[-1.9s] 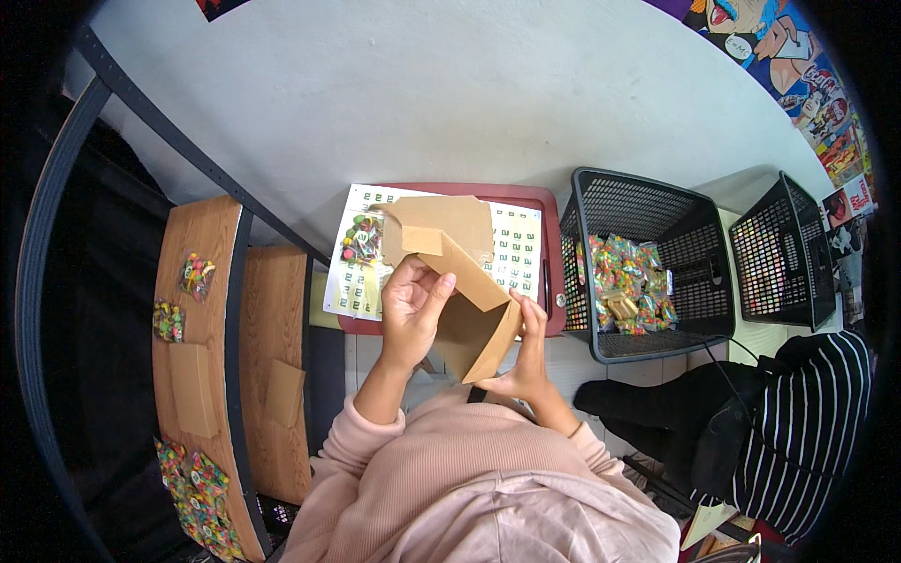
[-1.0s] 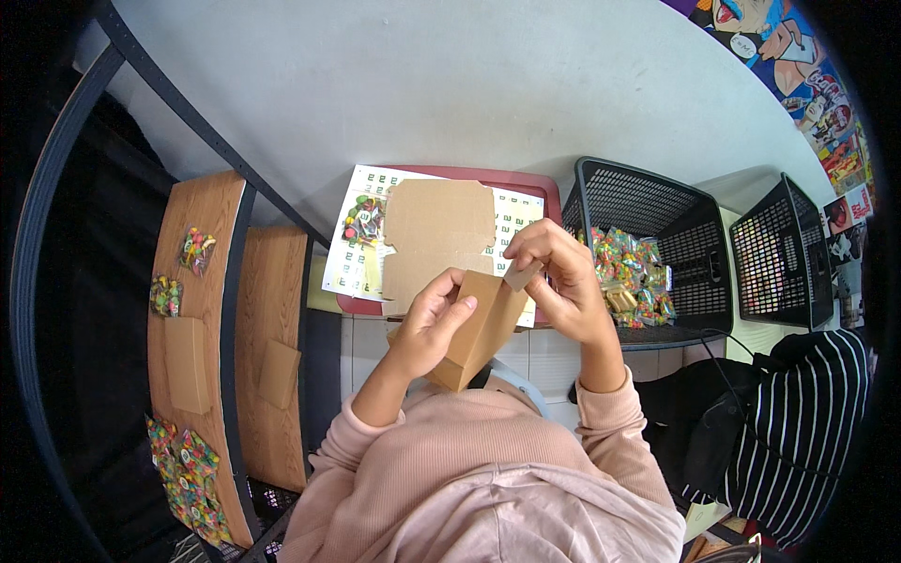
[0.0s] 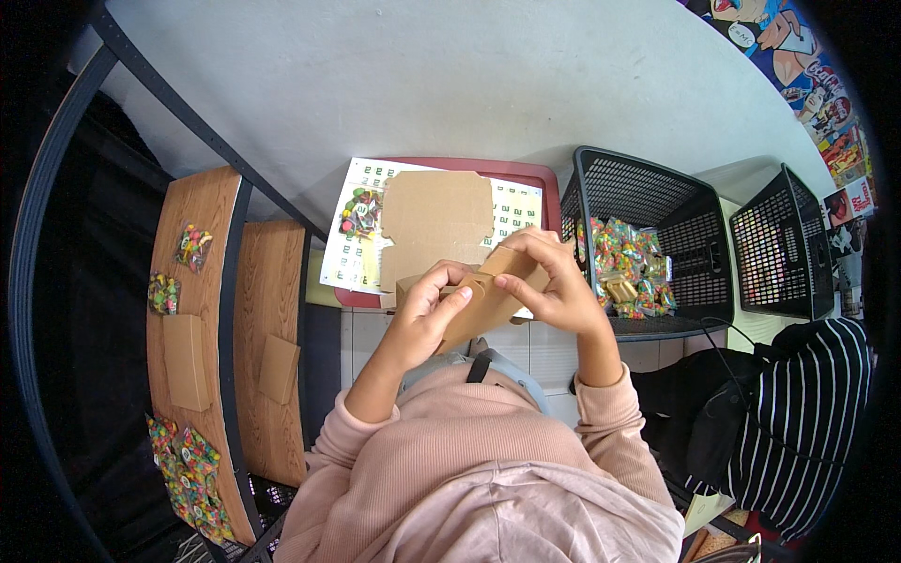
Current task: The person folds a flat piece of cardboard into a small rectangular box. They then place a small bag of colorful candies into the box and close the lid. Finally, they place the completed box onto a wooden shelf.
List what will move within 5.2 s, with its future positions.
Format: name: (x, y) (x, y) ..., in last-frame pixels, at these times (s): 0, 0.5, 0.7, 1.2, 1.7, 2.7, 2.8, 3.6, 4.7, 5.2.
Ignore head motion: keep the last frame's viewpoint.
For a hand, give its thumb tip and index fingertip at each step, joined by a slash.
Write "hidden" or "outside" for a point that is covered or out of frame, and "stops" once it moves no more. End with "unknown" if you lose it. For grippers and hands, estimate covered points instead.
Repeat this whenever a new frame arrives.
brown cardboard box: (476, 293) (462, 272) (454, 253) (468, 258) (438, 247) (390, 260) (389, 259) (406, 252) (394, 244) (390, 241)
left hand: (467, 288)/(477, 285) (466, 271)/(475, 267) (479, 279)/(487, 274) (457, 260)/(483, 243) (451, 263)/(461, 232) (461, 263)/(418, 227) (460, 261)/(417, 226) (458, 259)/(419, 234) (459, 270)/(430, 244) (456, 273)/(431, 250)
right hand: (494, 286)/(501, 258) (505, 260)/(505, 242) (497, 266)/(488, 246) (500, 303)/(493, 295) (497, 279)/(505, 249) (489, 260)/(492, 250) (487, 260)/(490, 250) (477, 259)/(479, 247) (477, 267)/(488, 258) (478, 281)/(476, 266)

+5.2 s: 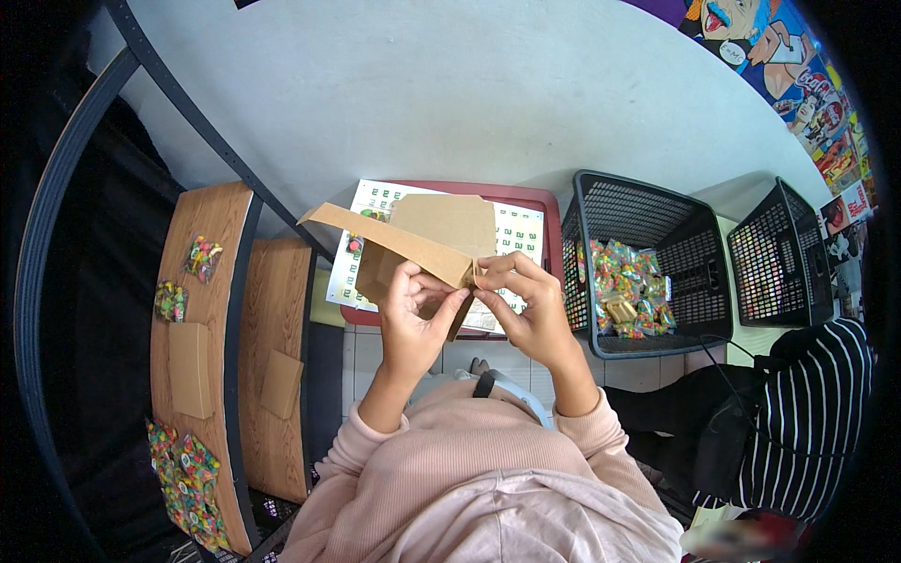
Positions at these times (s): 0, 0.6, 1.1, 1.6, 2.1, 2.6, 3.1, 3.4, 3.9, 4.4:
brown cardboard box: (400, 258) (443, 291) (447, 290) (438, 281) (443, 276) (426, 263) (419, 265) (444, 280) stops
left hand: (461, 289)/(438, 266) (445, 289)/(442, 285) (443, 289)/(450, 290) (445, 282)/(453, 283) (452, 281)/(456, 279) (458, 280)/(452, 272) (454, 273)/(455, 273) (438, 260)/(452, 271) (446, 264)/(458, 275) (448, 269)/(458, 291)
right hand: (481, 297)/(480, 282) (479, 295)/(481, 286) (477, 303)/(483, 296) (475, 297)/(483, 288) (482, 289)/(488, 280) (477, 285)/(483, 274) (478, 279)/(479, 270) (482, 276)/(487, 266) (490, 269)/(490, 255) (489, 265)/(489, 250)

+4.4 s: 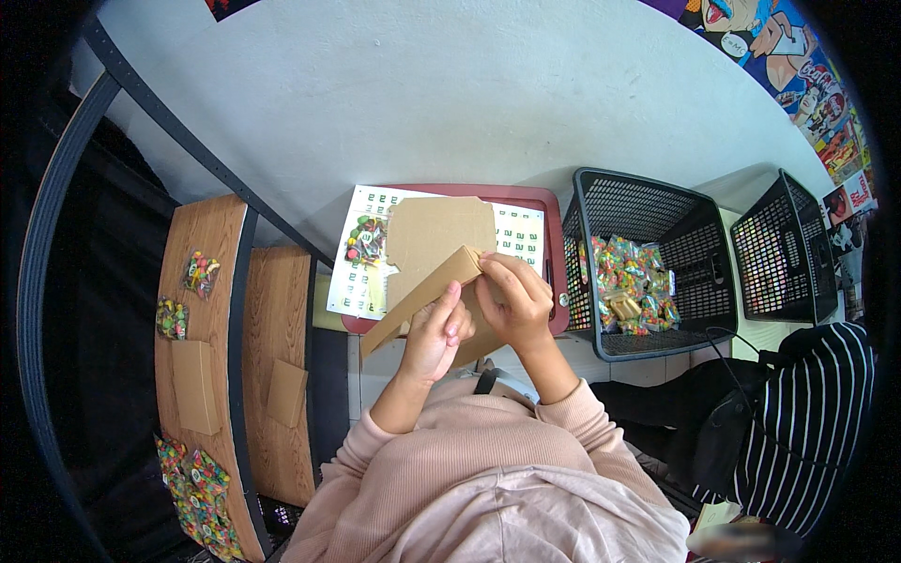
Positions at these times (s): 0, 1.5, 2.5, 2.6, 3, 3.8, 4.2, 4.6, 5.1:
brown cardboard box: (439, 293) (404, 303) (410, 291) (404, 299) (422, 293) (427, 278) (396, 287) (402, 275) (411, 278)
left hand: (447, 283)/(459, 305) (471, 309)/(441, 280) (469, 304)/(464, 278) (465, 300)/(462, 282) (450, 290)/(464, 291) (430, 272)/(446, 270) (452, 286)/(458, 287) (476, 296)/(472, 275) (478, 309)/(481, 309)
right hand: (490, 276)/(489, 262) (501, 288)/(522, 257) (505, 298)/(504, 280) (507, 299)/(507, 286) (498, 329)/(515, 328) (492, 331)/(501, 334) (469, 322)/(480, 311) (477, 304)/(495, 285) (488, 304)/(486, 285)

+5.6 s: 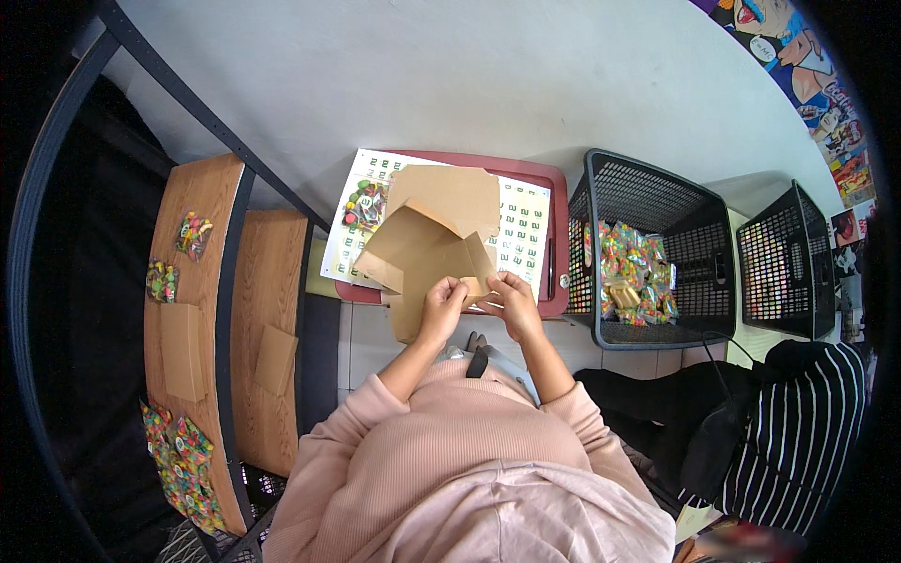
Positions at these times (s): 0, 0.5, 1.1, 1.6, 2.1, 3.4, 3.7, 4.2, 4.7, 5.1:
left hand: (465, 282)/(467, 291) (464, 286)/(470, 289) (470, 295)/(476, 289) (475, 298)/(476, 294) (474, 304)/(455, 294) (472, 289)/(460, 283) (477, 287)/(466, 281) (484, 281)/(472, 272) stops
right hand: (492, 278)/(486, 280) (472, 286)/(473, 285) (479, 290)/(482, 288) (488, 292)/(492, 285) (486, 295)/(493, 289) (484, 286)/(483, 283) (495, 278)/(497, 277) (501, 272)/(501, 274) stops

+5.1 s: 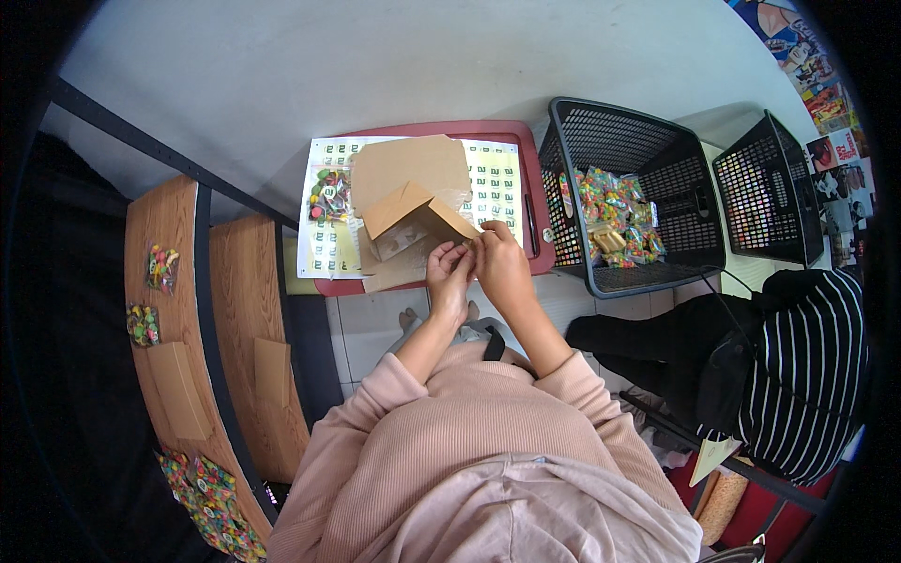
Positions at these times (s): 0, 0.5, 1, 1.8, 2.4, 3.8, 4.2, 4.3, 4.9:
left hand: (469, 252)/(452, 243) (465, 254)/(450, 238) (467, 255)/(451, 237) (466, 253)/(452, 233) (470, 252)/(460, 230) (470, 244)/(446, 220) (473, 244)/(451, 219) (471, 242)/(450, 218) (473, 232)/(440, 199)
right hand: (481, 238)/(482, 242) (481, 238)/(484, 237) (479, 244)/(485, 243) (476, 244)/(480, 240) (476, 244)/(482, 243) (484, 239)/(483, 238) (484, 242)/(485, 241) (482, 247)/(482, 236) (482, 242)/(485, 217)

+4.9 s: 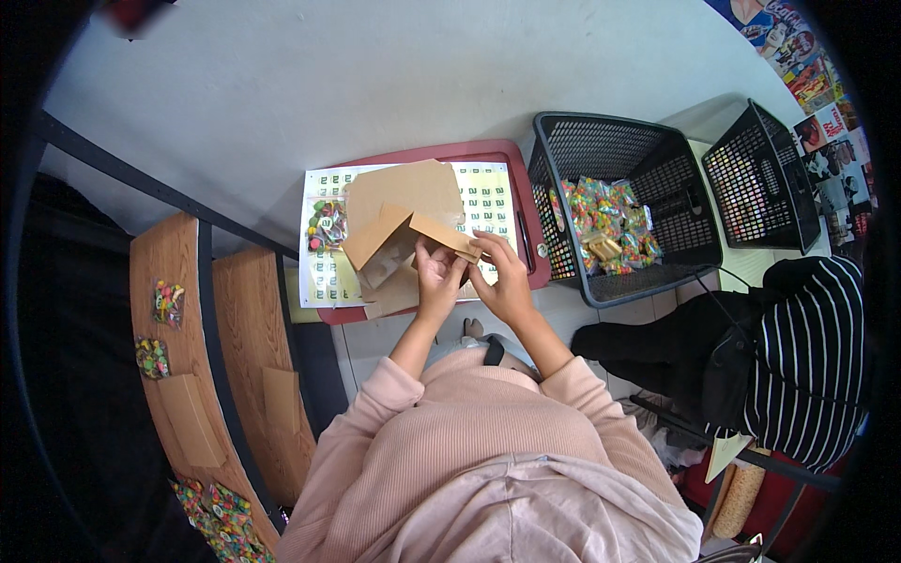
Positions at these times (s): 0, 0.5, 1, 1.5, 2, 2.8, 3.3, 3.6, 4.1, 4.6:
brown cardboard box: (401, 251) (398, 242) (404, 253) (422, 250) (402, 261) (414, 230) (415, 245) (415, 244) (417, 252) (419, 239)
left hand: (465, 256)/(432, 225) (463, 245)/(423, 212) (469, 254)/(427, 222) (478, 263)/(448, 233) (464, 266)/(445, 242) (462, 264)/(441, 243) (462, 268)/(443, 245) (460, 268)/(440, 245) (463, 266)/(447, 245) (462, 268)/(458, 247)
right hand: (475, 264)/(475, 241) (489, 251)/(488, 246) (489, 250)/(499, 233) (492, 254)/(494, 251) (489, 260)/(494, 253) (479, 262)/(470, 249) (477, 262)/(472, 254) (473, 261)/(471, 256) (479, 260)/(473, 251) (481, 255)/(475, 252)

